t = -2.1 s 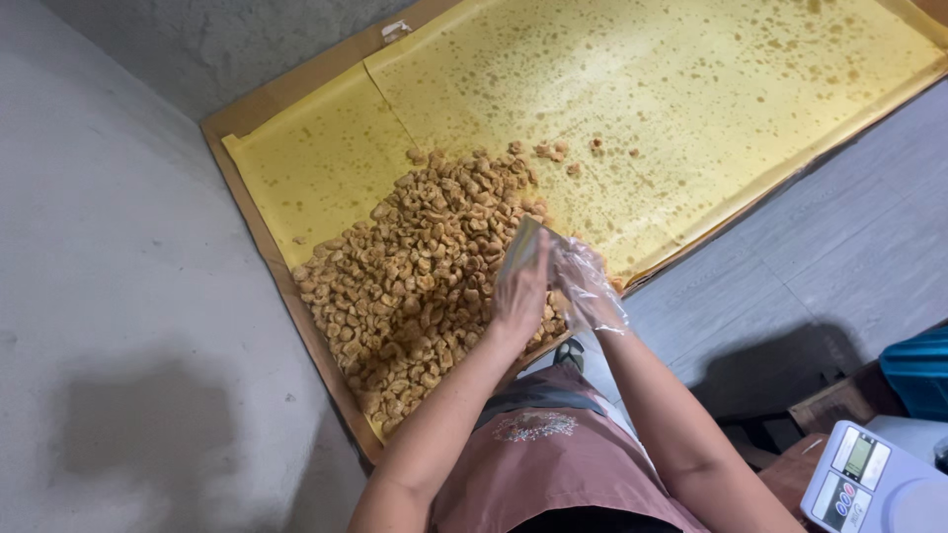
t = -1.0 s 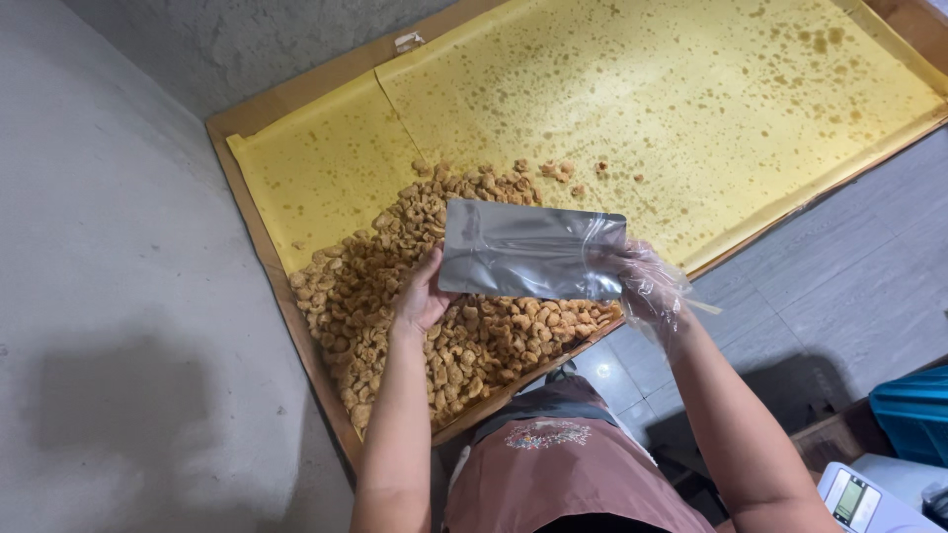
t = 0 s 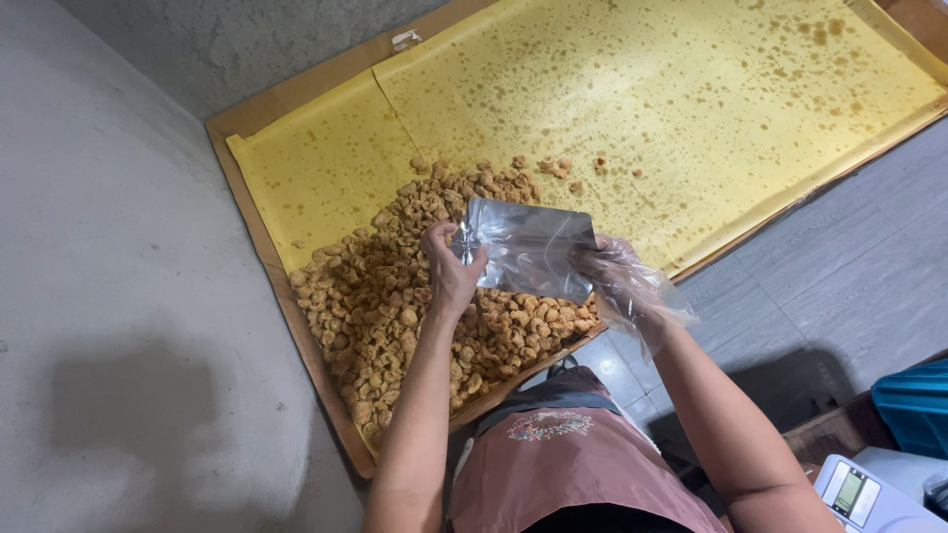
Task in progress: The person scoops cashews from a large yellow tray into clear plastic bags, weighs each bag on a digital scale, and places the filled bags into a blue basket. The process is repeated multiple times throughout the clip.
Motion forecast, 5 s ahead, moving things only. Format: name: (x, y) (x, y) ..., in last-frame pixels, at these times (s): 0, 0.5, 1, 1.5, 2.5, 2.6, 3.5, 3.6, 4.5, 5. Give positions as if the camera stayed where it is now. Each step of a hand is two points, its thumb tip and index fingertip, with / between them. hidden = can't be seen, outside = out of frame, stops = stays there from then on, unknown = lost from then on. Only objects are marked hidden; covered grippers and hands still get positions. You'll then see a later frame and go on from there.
clear stand-up plastic pouch: (529, 249) (528, 254) (554, 257) (525, 204) (464, 186) (456, 202) (518, 237) (520, 237) (476, 238) (422, 209)
handful of cashews: hidden hidden hidden hidden (517, 255) (522, 259) (545, 196) (541, 193) hidden hidden
left hand: (484, 247)/(454, 222) (456, 244)/(462, 247) (506, 263)/(509, 256) (501, 203)/(516, 181) (444, 207)/(444, 168) (436, 222)/(434, 184) (541, 260)/(492, 215) (540, 263)/(491, 216) (462, 261)/(454, 224) (412, 220)/(404, 198)
right hand: (573, 259)/(568, 247) (601, 260)/(587, 250) (570, 255)/(563, 260) (571, 201)/(568, 194) (533, 211)/(511, 234) (525, 214)/(515, 238) (578, 168)/(556, 167) (572, 167)/(555, 162) (542, 141)/(535, 146) (449, 175)/(445, 171)

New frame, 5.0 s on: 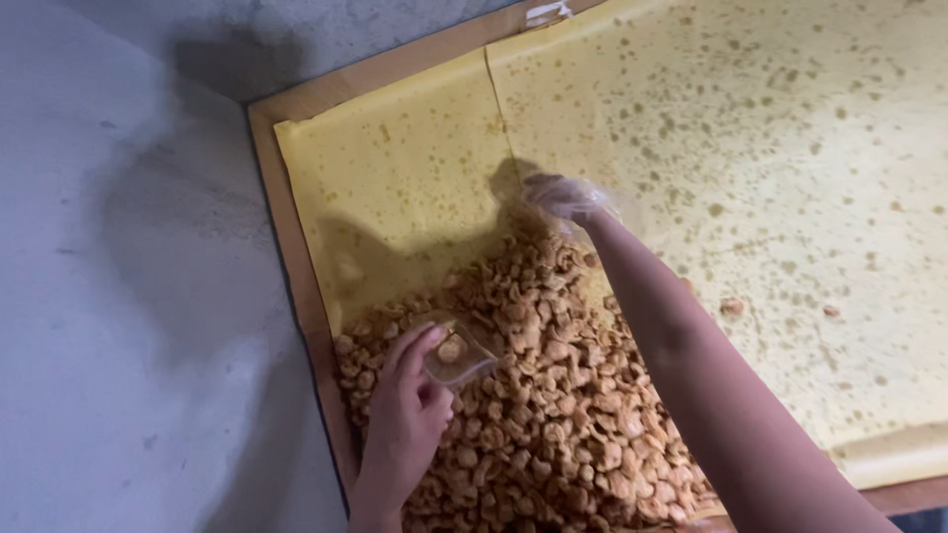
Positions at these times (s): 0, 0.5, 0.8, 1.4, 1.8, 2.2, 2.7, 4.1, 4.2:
clear stand-up plastic pouch: (459, 354) (462, 348) (484, 385) (626, 388) (636, 399) (648, 367) (622, 365) (553, 374) (576, 374)
handful of cashews: hidden (544, 332) (580, 339) (681, 424) (686, 436) hidden hidden hidden hidden
left hand: (441, 381)/(440, 325) (441, 388)/(442, 320) (468, 427)/(465, 350) (635, 418)/(602, 343) (641, 429)/(609, 347) (640, 394)/(625, 338) (597, 386)/(607, 336) (529, 405)/(539, 333) (559, 406)/(570, 337)
right hand: (527, 196)/(525, 180) (535, 304)/(537, 300) (586, 306)/(559, 310) (761, 417)/(698, 371) (753, 429)/(772, 392) (749, 423)/(768, 402) (752, 421)/(767, 397) (631, 337)/(629, 308) (648, 361)/(652, 322)

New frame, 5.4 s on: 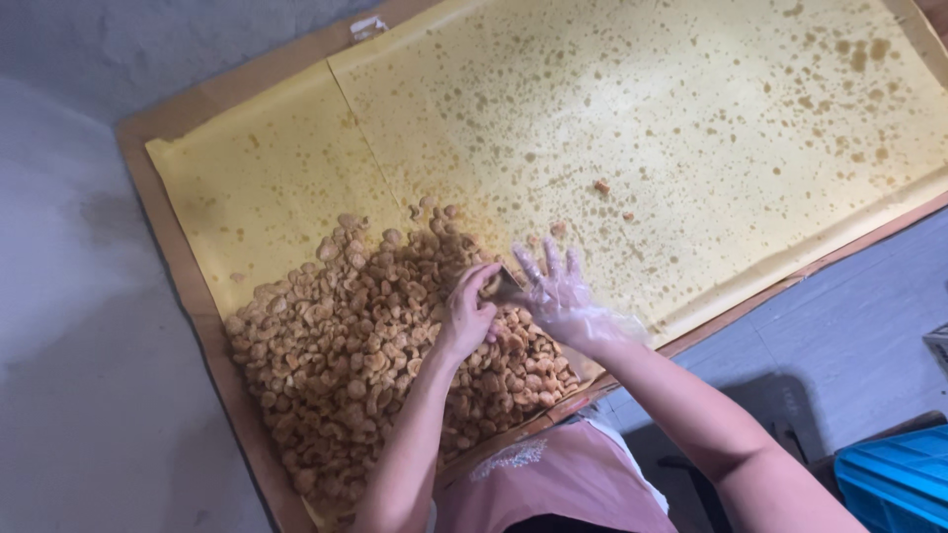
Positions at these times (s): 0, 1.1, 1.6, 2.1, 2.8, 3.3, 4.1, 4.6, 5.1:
clear stand-up plastic pouch: (502, 287) (863, 528) outside outside outside outside outside outside outside
left hand: (487, 304)/(492, 259) (848, 506)/(901, 498) outside outside outside outside outside outside outside
right hand: (531, 293)/(498, 281) outside outside outside outside outside outside outside outside

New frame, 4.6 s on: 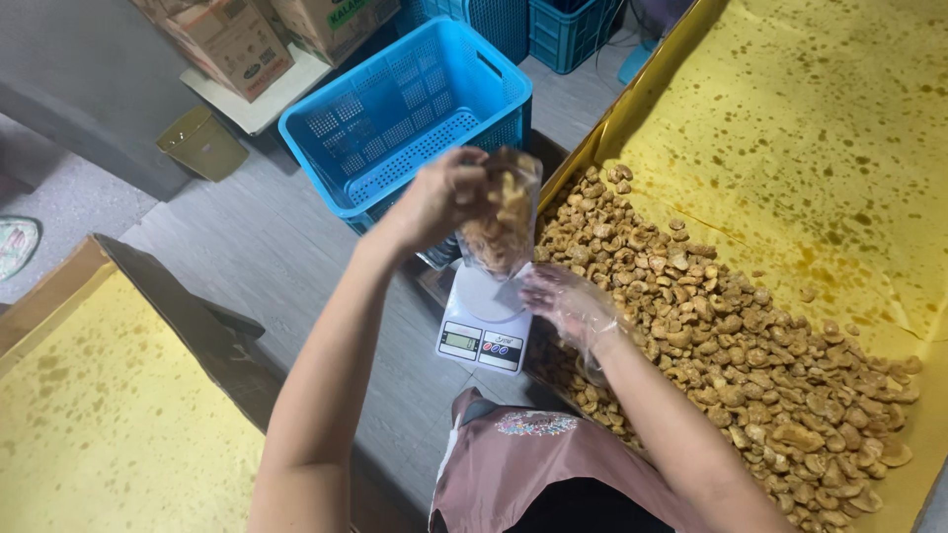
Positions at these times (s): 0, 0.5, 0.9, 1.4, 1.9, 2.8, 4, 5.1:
clear stand-up plastic pouch: (501, 212) (507, 250) (494, 263) (494, 263) (494, 263) (494, 263) (482, 265) (494, 309)
left hand: (493, 207)/(486, 202) (492, 260)/(489, 251) (452, 274)/(457, 227) (221, 503)/(217, 505) outside (291, 498)/(257, 483) (470, 243)/(471, 237) (483, 255)/(479, 255)
right hand: (543, 272)/(530, 266) (584, 259)/(582, 252) (580, 239)/(577, 231) (344, 440)/(334, 435) outside (387, 400)/(375, 404) (491, 243)/(485, 231) (519, 246)/(508, 235)

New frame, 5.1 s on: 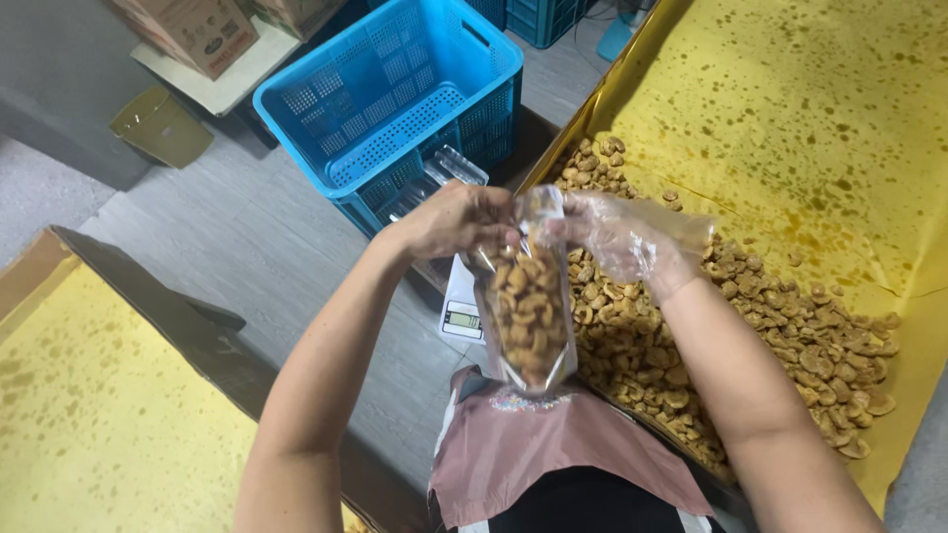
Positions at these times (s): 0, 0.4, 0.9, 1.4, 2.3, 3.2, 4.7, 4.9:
clear stand-up plastic pouch: (524, 296) (529, 327) (516, 335) (519, 333) (521, 340) (534, 332) stops
left hand: (512, 238)/(505, 238) (522, 272)/(498, 273) (500, 287)/(508, 267) (504, 275)/(511, 266) (507, 281)/(502, 278) (508, 261)/(513, 275) (491, 281)/(487, 278) (495, 280)/(493, 251)
right hand: (551, 227)/(533, 215) (553, 263)/(532, 245) (545, 262)/(531, 260) (556, 277)/(529, 251) (558, 264)/(536, 247) (568, 259)/(538, 242) (544, 259)/(523, 259) (558, 247)/(513, 263)

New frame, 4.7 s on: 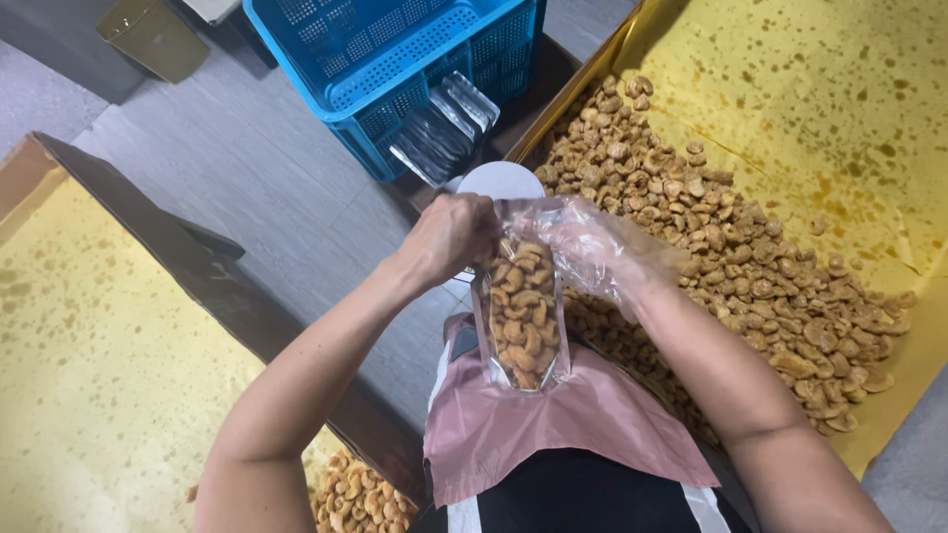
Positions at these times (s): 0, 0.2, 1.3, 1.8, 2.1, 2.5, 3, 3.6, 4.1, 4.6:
clear stand-up plastic pouch: (521, 301) (528, 303) (559, 256) (487, 143) outside outside (395, 24) (408, 11) stops
clear stand-up plastic pouch: hidden hidden hidden hidden hidden hidden hidden hidden (411, 172) (434, 189)
left hand: (491, 234)/(486, 231) (494, 233)/(493, 202) (485, 237)/(476, 232) (454, 168)/(469, 167) (377, 10)/outside (456, 51)/(464, 30) (487, 78)/(489, 70) (406, 128)/(412, 148) (382, 154)/(387, 177) (428, 207)/(433, 207)
right hand: (548, 212)/(525, 211) (563, 199)/(513, 215) (610, 191)/(573, 206) (517, 140)/(501, 138) outside (474, 31)/(475, 17) (479, 32)/(483, 21) (461, 36)/(465, 31) (439, 106)/(438, 100) (453, 149)/(448, 143)

